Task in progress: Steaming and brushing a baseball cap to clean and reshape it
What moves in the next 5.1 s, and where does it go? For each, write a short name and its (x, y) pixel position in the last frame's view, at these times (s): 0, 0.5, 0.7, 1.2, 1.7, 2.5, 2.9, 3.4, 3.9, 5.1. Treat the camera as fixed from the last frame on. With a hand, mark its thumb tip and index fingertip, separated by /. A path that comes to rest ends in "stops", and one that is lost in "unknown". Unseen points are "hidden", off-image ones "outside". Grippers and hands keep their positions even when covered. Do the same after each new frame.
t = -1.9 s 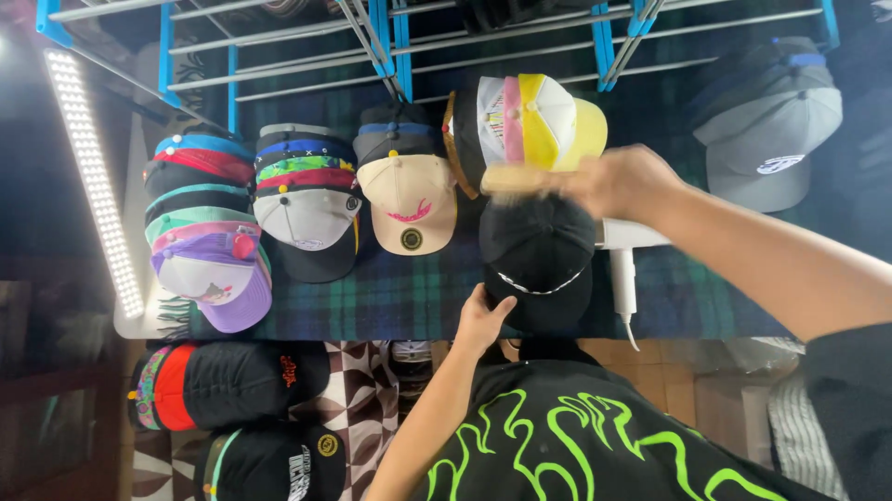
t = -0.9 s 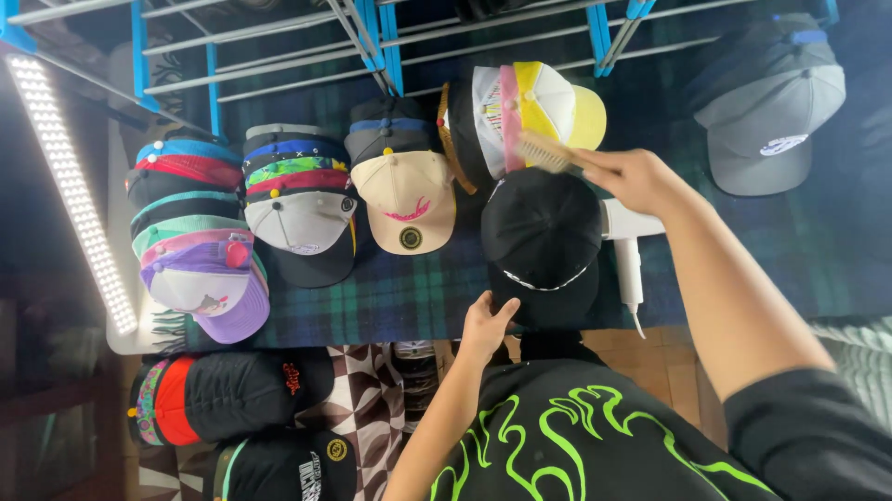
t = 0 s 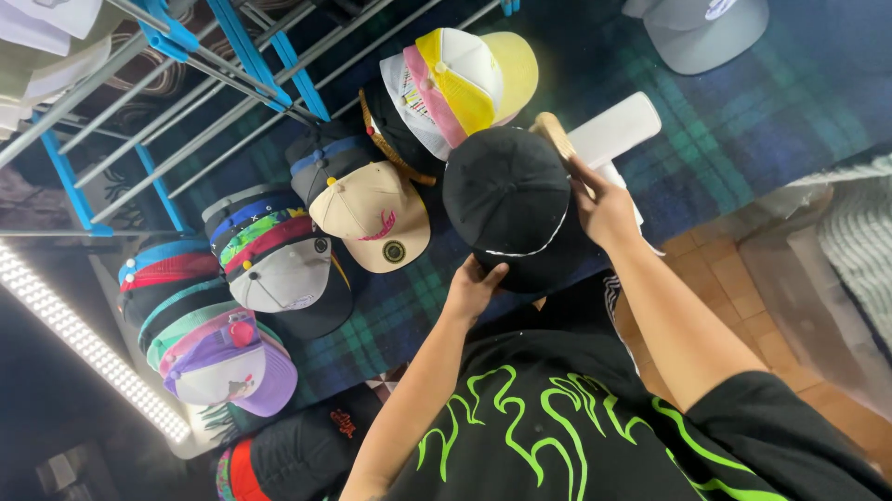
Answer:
wooden hat brush: (563, 147) (593, 310) (585, 188) (595, 320) (476, 267) (586, 181) (592, 332) (508, 227) (505, 221) (418, 162)
left hand: (511, 262)/(501, 257) (509, 262)/(498, 259) (508, 264)/(497, 262) (503, 264)/(496, 263) (433, 256)/(489, 252) (508, 264)/(503, 258) (511, 263)/(505, 257) (508, 263)/(500, 257) (507, 264)/(501, 257) (496, 265)/(496, 265)
right hand: (572, 183)/(571, 157) (600, 353)/(603, 321) (576, 219)/(588, 196) (612, 356)/(602, 342) (507, 284)/(481, 276) (586, 217)/(589, 189) (603, 372)/(597, 342) (526, 256)/(517, 249) (540, 238)/(521, 224) (451, 152)/(457, 152)

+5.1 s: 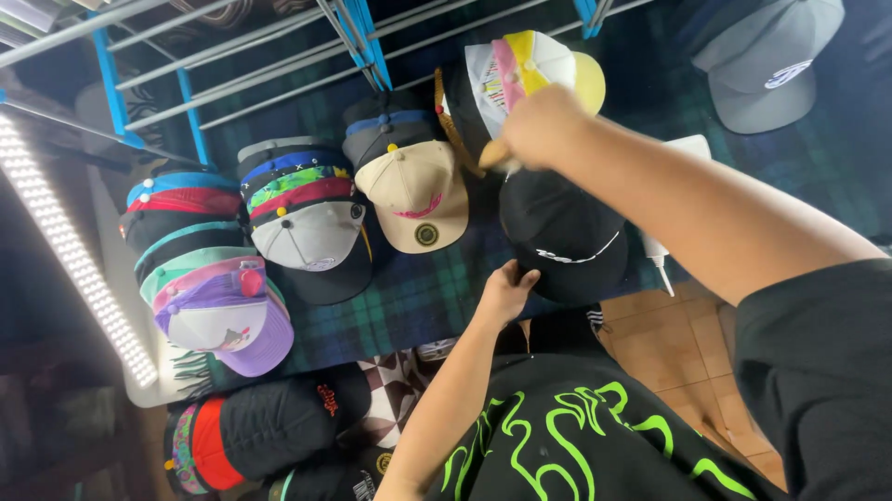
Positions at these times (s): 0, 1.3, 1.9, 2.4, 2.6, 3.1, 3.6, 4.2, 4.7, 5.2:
wooden hat brush: (498, 150) (636, 170) (638, 224) (617, 369) (603, 313) (598, 298) (701, 257) (700, 235) (707, 232) (707, 232)
white handheld steamer: (683, 153) (683, 153) (683, 153) (683, 153) (683, 153) (683, 153) (683, 153) (683, 153) (669, 168) (849, 89)
left hand: (537, 270)/(533, 270) (544, 271)/(524, 262) (545, 272)/(527, 261) (546, 270)/(530, 254) (505, 244)/(529, 258) (486, 249)/(520, 263) (494, 268)/(517, 285) (495, 266)/(515, 274) (555, 258)/(551, 259) (568, 278)/(554, 278)
right hand: (534, 147)/(539, 149) (653, 208)/(650, 180) (634, 260)/(644, 235) (627, 405)/(623, 382) (617, 346)/(610, 328) (628, 318)/(609, 309) (698, 281)/(692, 280) (705, 261)/(713, 247) (629, 234)/(648, 210) (749, 184)/(752, 166)

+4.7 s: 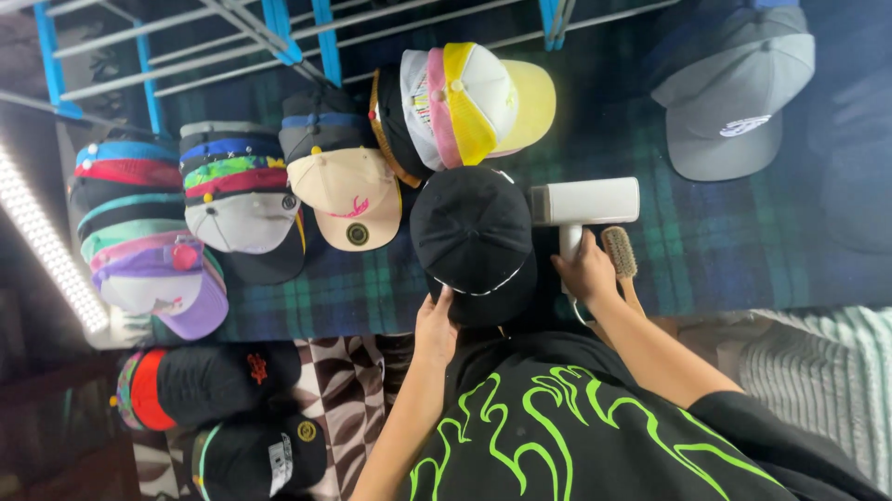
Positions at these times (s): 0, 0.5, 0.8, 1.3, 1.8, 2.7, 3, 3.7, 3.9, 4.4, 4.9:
white handheld steamer: (583, 206) (676, 187) (620, 239) (562, 231) (486, 263) (386, 170) (324, 248) (337, 295) (336, 237) (370, 136) (529, 114)
left hand: (452, 279)/(454, 277) (467, 299)/(459, 294) (456, 277)/(448, 273) (452, 282)/(450, 284) (450, 284)/(447, 288) (454, 299)/(452, 295) (453, 300)/(450, 297) (451, 302)/(448, 295) (453, 306)/(448, 298) (447, 310)/(443, 300) (443, 311)/(439, 301)
right hand: (554, 258)/(580, 236) (630, 247)/(637, 228) (595, 282)/(602, 270) (564, 275)/(586, 297) (535, 294)/(561, 282) (448, 224)/(439, 160) (407, 278)/(387, 239) (365, 284)/(367, 278) (346, 222)/(350, 216) (382, 126)/(377, 102) (577, 140)/(576, 99)

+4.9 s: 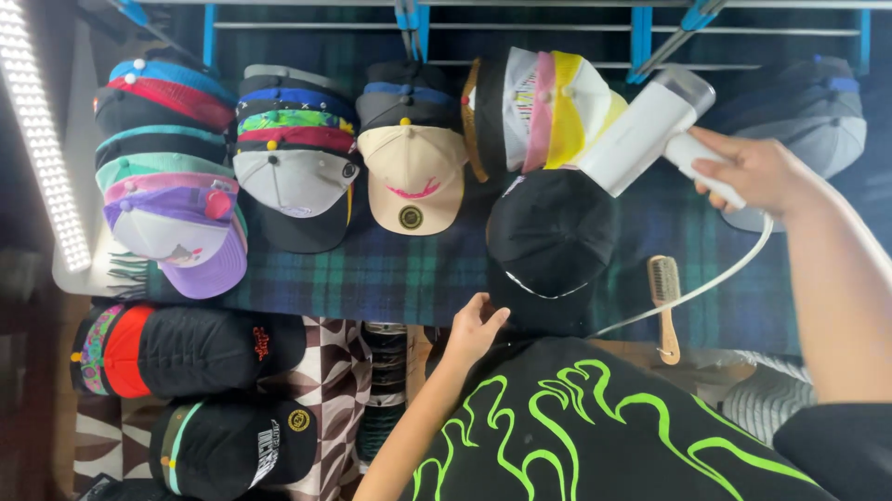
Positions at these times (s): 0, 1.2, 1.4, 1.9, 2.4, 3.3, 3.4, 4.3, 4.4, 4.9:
white handheld steamer: (649, 134) (669, 235) (673, 188) (688, 229) (664, 181) (568, 132) (557, 153) (616, 126) (643, 130) (702, 183)
left hand: (506, 310)/(495, 300) (511, 288)/(484, 262) (505, 287)/(476, 261) (512, 285)/(480, 260) (518, 287)/(486, 262) (513, 292)/(490, 264) (512, 293)/(491, 265) (511, 292)/(495, 271) (511, 293)/(496, 271) (499, 285)/(485, 265)
right hand: (694, 167)/(693, 130) (685, 286)/(694, 257) (684, 241)/(697, 212) (697, 290)/(715, 254) (685, 248)/(699, 208) (619, 187)/(605, 142) (619, 208)/(598, 163) (649, 191)/(652, 142) (667, 199)/(681, 148) (705, 254)/(734, 207)

